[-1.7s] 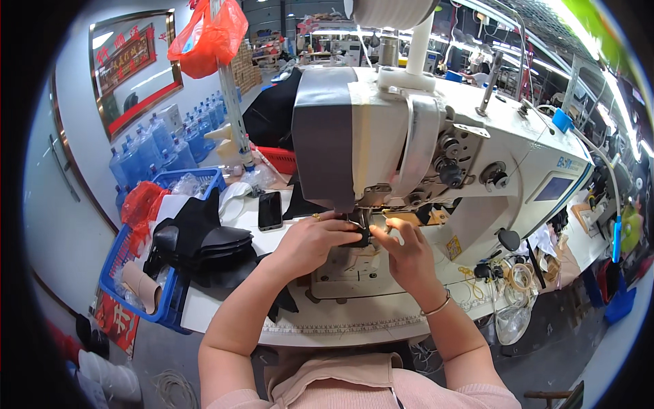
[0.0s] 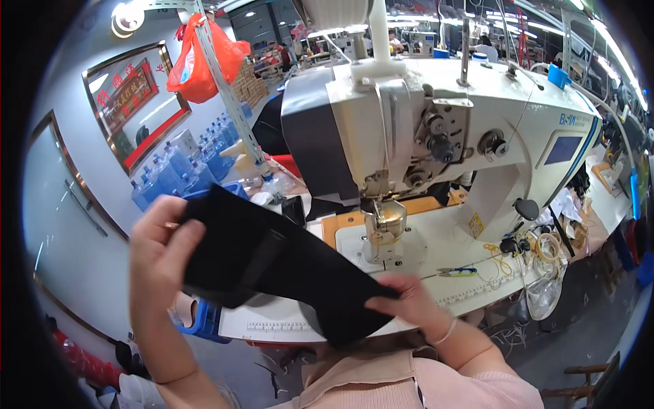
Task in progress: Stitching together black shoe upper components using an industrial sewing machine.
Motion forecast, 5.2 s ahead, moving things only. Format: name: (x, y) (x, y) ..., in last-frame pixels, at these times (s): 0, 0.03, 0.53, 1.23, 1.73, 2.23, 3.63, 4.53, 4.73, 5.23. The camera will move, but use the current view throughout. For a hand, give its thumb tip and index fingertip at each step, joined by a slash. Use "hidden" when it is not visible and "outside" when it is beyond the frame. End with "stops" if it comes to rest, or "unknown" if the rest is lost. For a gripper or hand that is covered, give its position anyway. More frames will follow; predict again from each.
black shoe upper piece: (281, 261) (272, 259) (349, 293) (329, 258) (340, 260) (342, 255) (321, 253) (309, 284) (310, 278) (325, 262)
left hand: (203, 224)/(199, 219) (197, 223)/(194, 217) (370, 263)/(368, 256) (361, 221)/(364, 197) (363, 234)/(365, 224) (373, 218)/(370, 203) (347, 213)/(355, 189) (344, 352)/(358, 337) (344, 347)/(355, 333) (361, 321)/(372, 303)
right hand: (367, 307)/(361, 286) (371, 301)/(365, 278) (373, 261)/(379, 242) (370, 234)/(364, 235) (378, 236)/(381, 226) (382, 228)/(373, 230) (368, 245)/(365, 247) (401, 245)/(392, 234) (392, 234)/(375, 225) (399, 225)/(380, 215)

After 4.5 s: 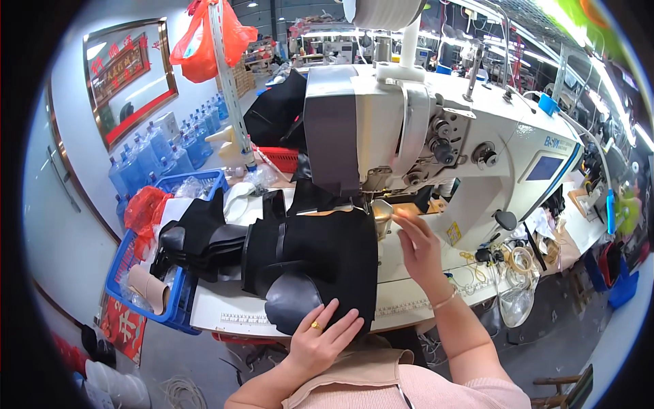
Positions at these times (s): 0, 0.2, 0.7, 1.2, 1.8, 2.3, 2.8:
black shoe upper piece: (312, 264) (313, 258) (331, 242) (328, 235) (327, 226) (316, 234) (293, 249)
left hand: (344, 336)/(359, 320) (344, 330)/(356, 315) (364, 303)/(375, 285) (362, 282)/(374, 264) (362, 248)/(374, 231) (354, 232)/(370, 214) (294, 214)/(299, 210)
right hand: (402, 233)/(396, 221) (392, 224)/(379, 212) (399, 216)/(385, 205) (400, 220)/(385, 209) (403, 218)/(387, 208) (402, 224)/(385, 210) (394, 289)/(385, 277)

